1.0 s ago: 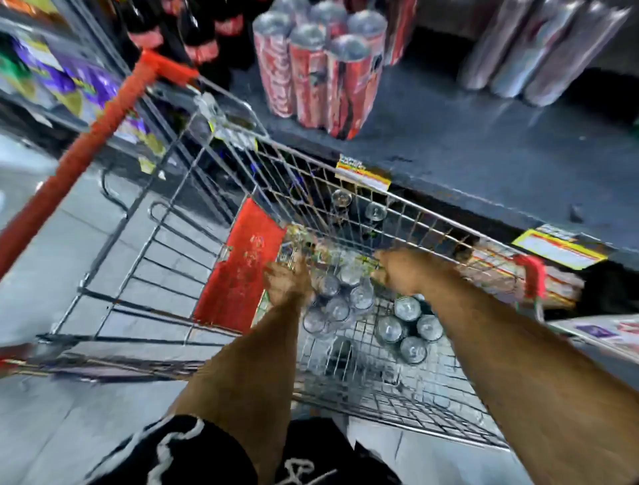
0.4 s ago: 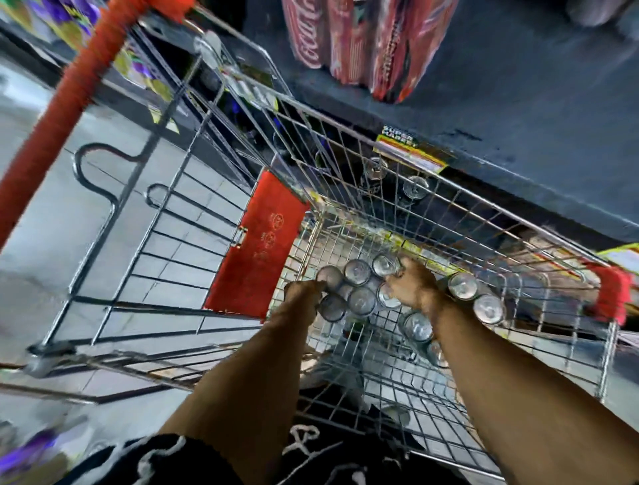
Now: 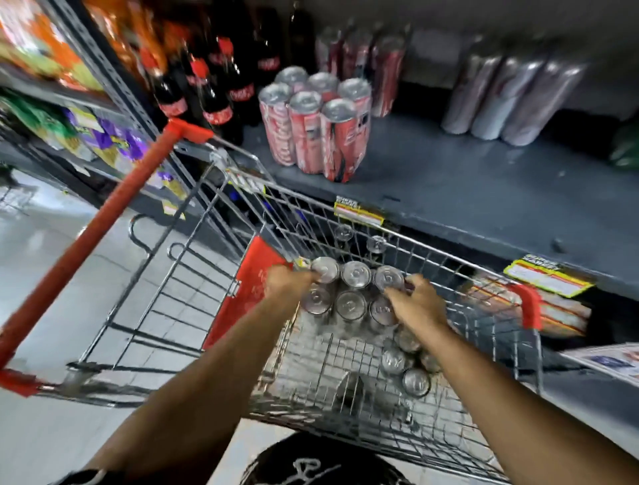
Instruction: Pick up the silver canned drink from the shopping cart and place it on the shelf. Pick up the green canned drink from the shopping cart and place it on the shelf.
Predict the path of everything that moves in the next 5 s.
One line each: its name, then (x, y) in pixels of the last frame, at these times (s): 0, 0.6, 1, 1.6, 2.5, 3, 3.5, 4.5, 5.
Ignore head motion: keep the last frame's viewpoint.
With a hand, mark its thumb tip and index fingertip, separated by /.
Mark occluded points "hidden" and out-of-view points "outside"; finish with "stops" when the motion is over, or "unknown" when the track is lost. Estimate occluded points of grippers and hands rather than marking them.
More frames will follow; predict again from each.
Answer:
silver Diet Coke six-pack: (351, 297) (475, 164) (454, 146) (453, 144) (448, 146) stops
green can six-pack: (408, 364) (408, 364) (408, 364) (408, 364) (416, 350) (407, 342) (605, 268) outside outside
left hand: (325, 272)/(309, 275) (432, 104)/(425, 115) (436, 87)/(413, 97) (400, 147)/(397, 153) (399, 366)/(395, 378) (383, 318)/(371, 321) (576, 182)/(530, 191) (618, 217)/(571, 179) outside
right hand: (386, 285)/(400, 279) (537, 130)/(562, 125) (506, 121)/(521, 116) (488, 177)/(508, 157) (439, 332)/(445, 313) (433, 341)/(448, 339) outside outside outside

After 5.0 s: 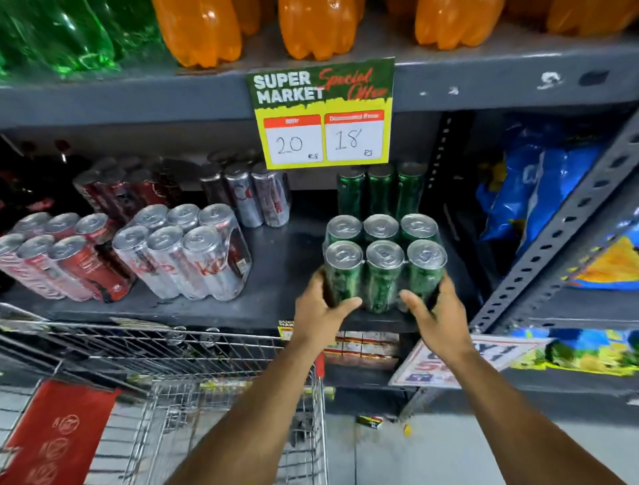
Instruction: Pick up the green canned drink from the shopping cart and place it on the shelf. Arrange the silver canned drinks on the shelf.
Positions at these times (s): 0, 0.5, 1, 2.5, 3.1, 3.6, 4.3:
silver Diet Coke six-pack: (185, 251) (185, 251) (185, 251) (194, 248) (226, 255) stops
green can six-pack: (383, 261) (384, 264) (384, 264) (341, 266) stops
left hand: (361, 302)/(335, 270) (354, 311)/(334, 278) (353, 312)/(333, 275) (171, 301)/(162, 277) (195, 304)/(188, 276) (188, 303)/(186, 276) (189, 306)/(185, 285)
right hand: (401, 290)/(423, 267) (402, 310)/(425, 270) (404, 311)/(425, 270) (213, 294)/(238, 265) (245, 303)/(264, 282) (249, 304)/(269, 281) (251, 304)/(272, 280)

